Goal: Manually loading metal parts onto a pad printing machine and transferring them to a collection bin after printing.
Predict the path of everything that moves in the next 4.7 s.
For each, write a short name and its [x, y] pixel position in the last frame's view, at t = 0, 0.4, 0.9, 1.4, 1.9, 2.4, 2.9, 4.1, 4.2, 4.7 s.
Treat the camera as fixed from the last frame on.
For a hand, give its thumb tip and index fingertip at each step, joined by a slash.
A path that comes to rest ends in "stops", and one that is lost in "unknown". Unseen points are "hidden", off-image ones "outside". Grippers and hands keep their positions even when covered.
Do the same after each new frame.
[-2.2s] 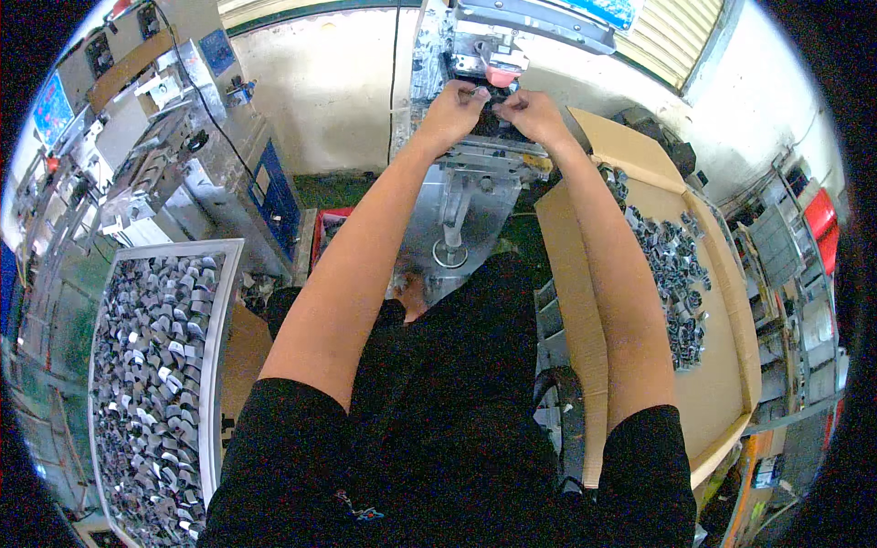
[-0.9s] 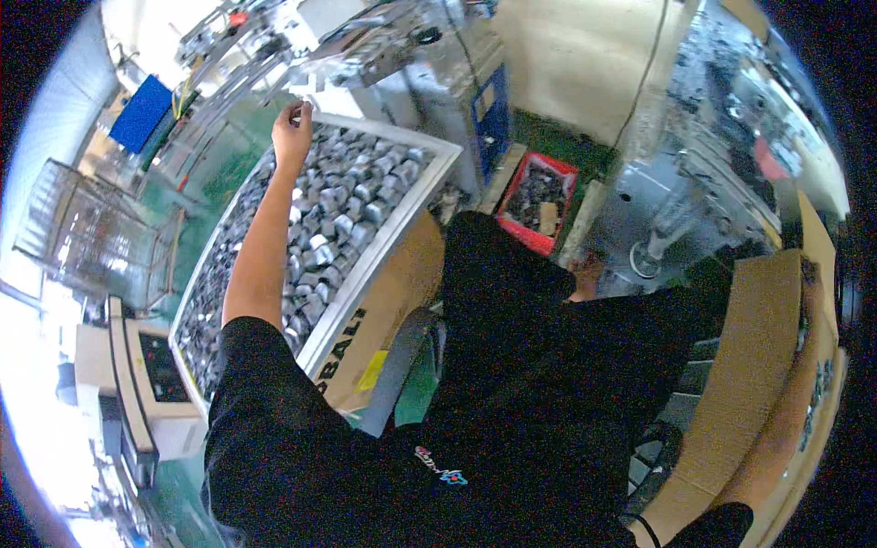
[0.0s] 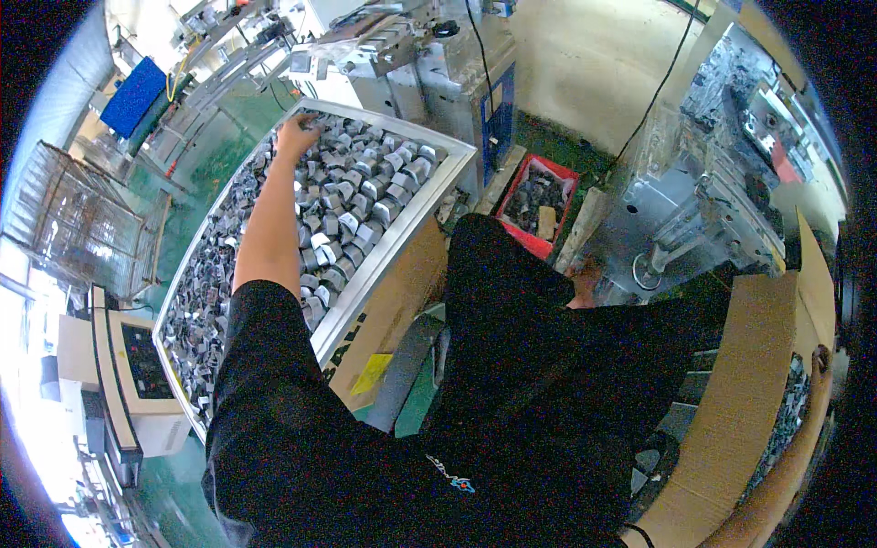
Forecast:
curved gray metal part: [755, 190] [755, 190] [755, 190] [761, 191] [755, 165] [726, 137] [326, 112] [269, 174] [271, 175] hidden
curved gray metal part: hidden [820, 348] [805, 254] [776, 207] [765, 195] stops
left hand: [324, 128]/[313, 115] [316, 126]/[309, 117] [616, 109]/[616, 97] [761, 210]/[756, 186] [760, 163]/[742, 150] [728, 135]/[714, 131] [338, 105]/[331, 107] [276, 173]/[263, 175] [268, 173]/[259, 177] [357, 77]/[360, 77]
right hand: [816, 350]/[821, 341] [817, 345]/[822, 334] [808, 265]/[808, 254] [777, 219]/[780, 211] [766, 206]/[768, 199] [744, 214]/[767, 200] [737, 240]/[764, 224] [742, 239]/[764, 221] [741, 236]/[763, 219] [754, 236]/[761, 230]

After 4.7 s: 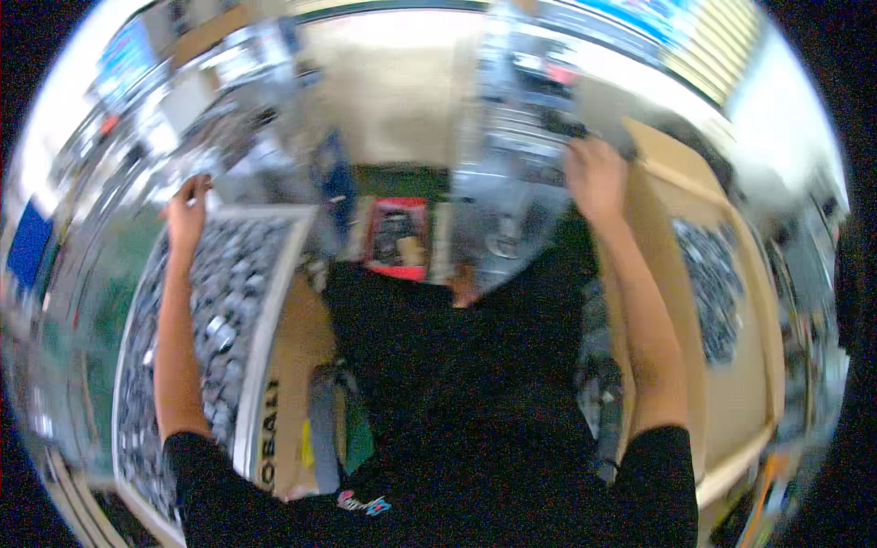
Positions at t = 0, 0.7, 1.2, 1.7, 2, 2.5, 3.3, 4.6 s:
curved gray metal part: [563, 121] [563, 121] [563, 121] [563, 121] [563, 121] [563, 121] [571, 121] [531, 88]
curved gray metal part: hidden hidden hidden hidden [733, 314] [742, 320] [746, 297] [553, 113]
left hand: [204, 179]/[207, 178] [523, 101]/[519, 99] [538, 103]/[533, 106] [552, 108]/[548, 106] [547, 107]/[542, 107] [534, 101]/[538, 105] [568, 128]/[557, 112] [543, 87]/[531, 88]
right hand: [571, 155]/[577, 146] [738, 230]/[741, 232] [718, 223]/[727, 221] [732, 274]/[738, 268] [729, 321]/[733, 311] [736, 321]/[744, 313] [751, 306]/[751, 294] [559, 116]/[565, 117]

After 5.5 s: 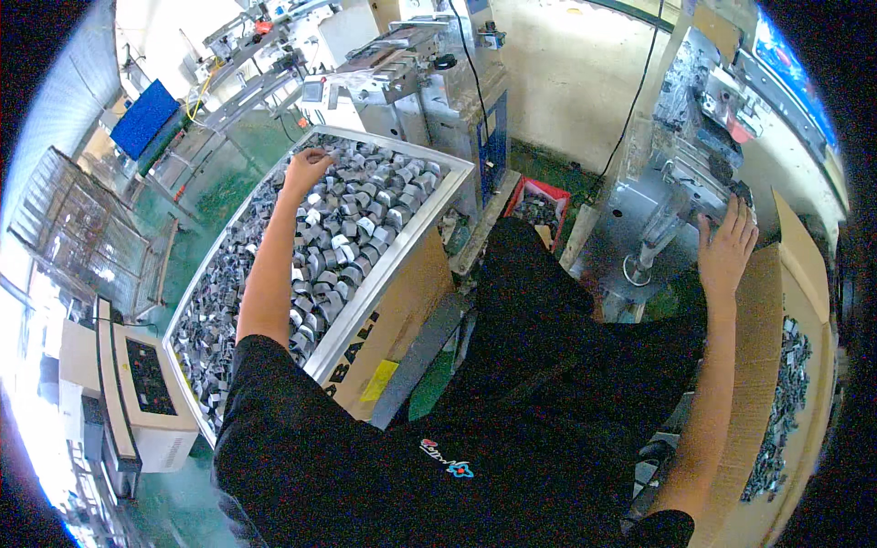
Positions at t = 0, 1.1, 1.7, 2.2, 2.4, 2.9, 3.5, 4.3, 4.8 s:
curved gray metal part: [719, 167] [719, 167] [719, 167] [719, 167] [719, 167] [724, 158] [723, 150] [473, 85] [301, 176]
curved gray metal part: hidden hidden [806, 373] [803, 343] [813, 315] [757, 186] [731, 170] [716, 166] [716, 166]
left hand: [329, 157]/[321, 154] [343, 126]/[344, 123] [637, 97]/[644, 95] [710, 143]/[714, 138] [720, 154]/[719, 150] [729, 172]/[721, 149] [729, 150]/[714, 141] [477, 91]/[472, 84] [304, 176]/[294, 171]
right hand: [705, 210]/[736, 193] [776, 259]/[775, 245] [804, 379]/[805, 370] [805, 341]/[807, 340] [818, 319]/[821, 317] [763, 193]/[765, 185] [734, 176]/[734, 171] [703, 202]/[735, 182] [703, 209]/[730, 190]

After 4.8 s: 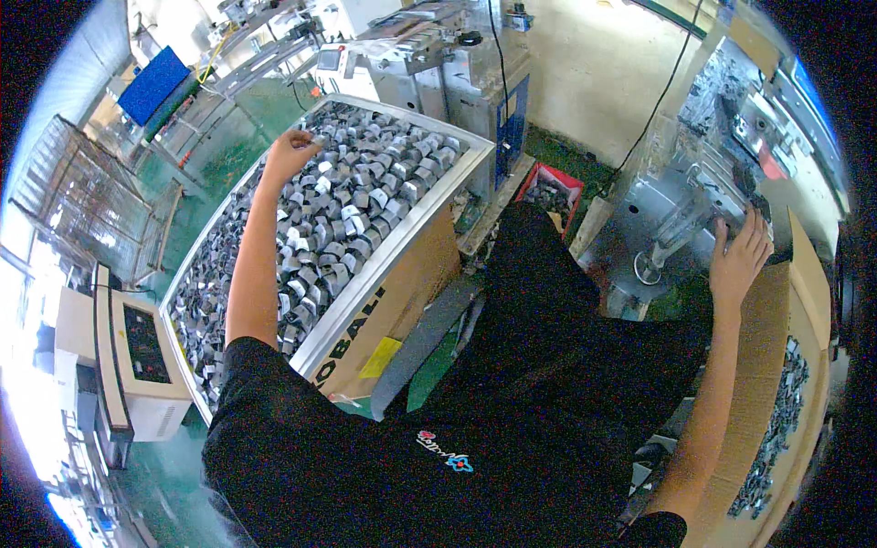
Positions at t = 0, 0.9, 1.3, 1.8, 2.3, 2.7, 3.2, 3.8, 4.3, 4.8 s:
curved gray metal part: [743, 178] [743, 178] [743, 178] [743, 178] [750, 180] [746, 158] [747, 148] [420, 127] [338, 158] [324, 167]
curved gray metal part: hidden hidden hidden [800, 340] [801, 221] [764, 180] [757, 175] [742, 178] stops
left hand: [317, 143]/[306, 137] [324, 142]/[318, 129] [615, 116]/[613, 107] [755, 162]/[752, 156] [752, 187]/[744, 163] [752, 159]/[735, 147] [752, 147]/[737, 137] [425, 139]/[417, 122] [342, 159]/[329, 151] [342, 171]/[335, 152]
right hand: [724, 218]/[752, 204] [760, 222]/[762, 207] [797, 340]/[801, 332] [790, 344]/[794, 335] [802, 220]/[798, 225] [758, 176]/[757, 180] [751, 174]/[753, 178] [753, 198]/[763, 192] [741, 231]/[758, 212] [764, 236]/[771, 215]

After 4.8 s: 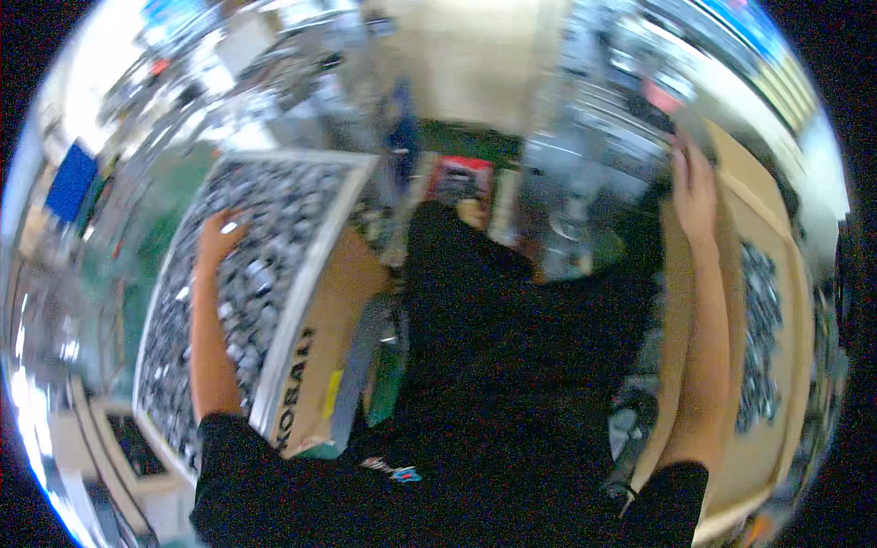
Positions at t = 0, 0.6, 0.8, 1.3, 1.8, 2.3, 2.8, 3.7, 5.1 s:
curved gray metal part: [636, 104] [636, 104] [636, 104] [636, 104] [649, 103] [632, 79] [607, 85] [208, 241] hidden
curved gray metal part: hidden hidden [754, 240] [766, 231] [728, 143] [653, 100] [635, 105] stops
left hand: [246, 227]/[237, 210] [415, 107]/[417, 95] [566, 89]/[568, 79] [622, 84]/[623, 82] [650, 111]/[643, 96] [635, 74]/[623, 73] [606, 81]/[598, 74] [208, 242]/[200, 237] [378, 82]/[378, 82]
right hand: [677, 152]/[680, 130] [753, 239]/[756, 244] [752, 235]/[756, 240] [769, 229]/[767, 223] [727, 138]/[722, 139] [652, 95]/[654, 100] [645, 94]/[654, 104] [657, 160]/[668, 134] [770, 266]/[772, 265]

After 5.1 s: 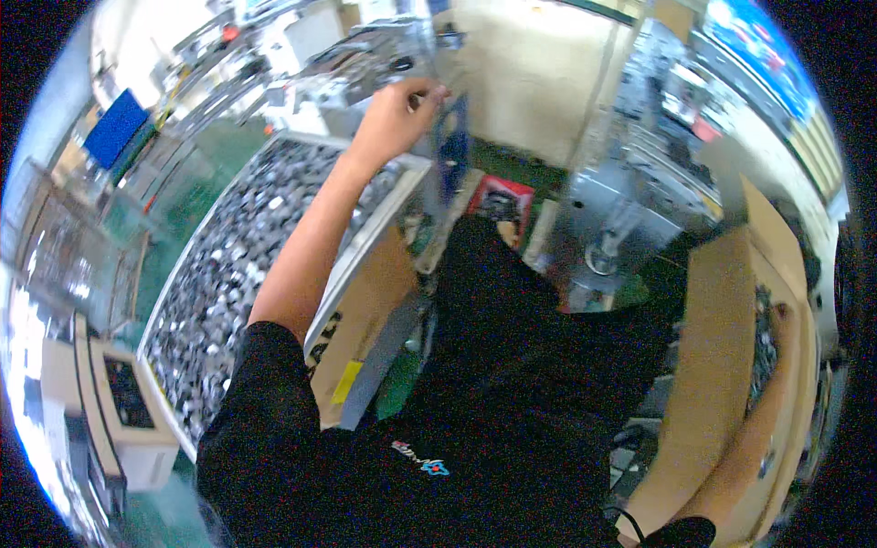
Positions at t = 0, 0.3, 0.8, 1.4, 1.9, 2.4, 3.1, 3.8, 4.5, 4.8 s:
curved gray metal part: [683, 155] [683, 155] [690, 157] [697, 155] [690, 137] [688, 134] [588, 109] [292, 184] [300, 214] hidden
curved gray metal part: hidden [781, 327] [799, 308] [791, 274] [727, 163] [700, 158] [679, 155] [679, 155] [679, 155] hidden
left hand: [457, 94]/[457, 94] [643, 120]/[640, 118] [693, 149]/[687, 146] [701, 166]/[697, 148] [699, 141]/[686, 129] [698, 139]/[687, 129] [589, 112]/[588, 103] [294, 185]/[286, 173] [306, 220]/[293, 211] [339, 151]/[337, 154]
right hand: [788, 333]/[790, 332] [777, 314]/[782, 315] [796, 302]/[799, 301] [794, 280]/[791, 269] [724, 171]/[728, 162] [700, 168]/[701, 162] [710, 231]/[719, 204] [762, 279]/[769, 269] [771, 278]/[777, 268] [767, 272]/[771, 264]

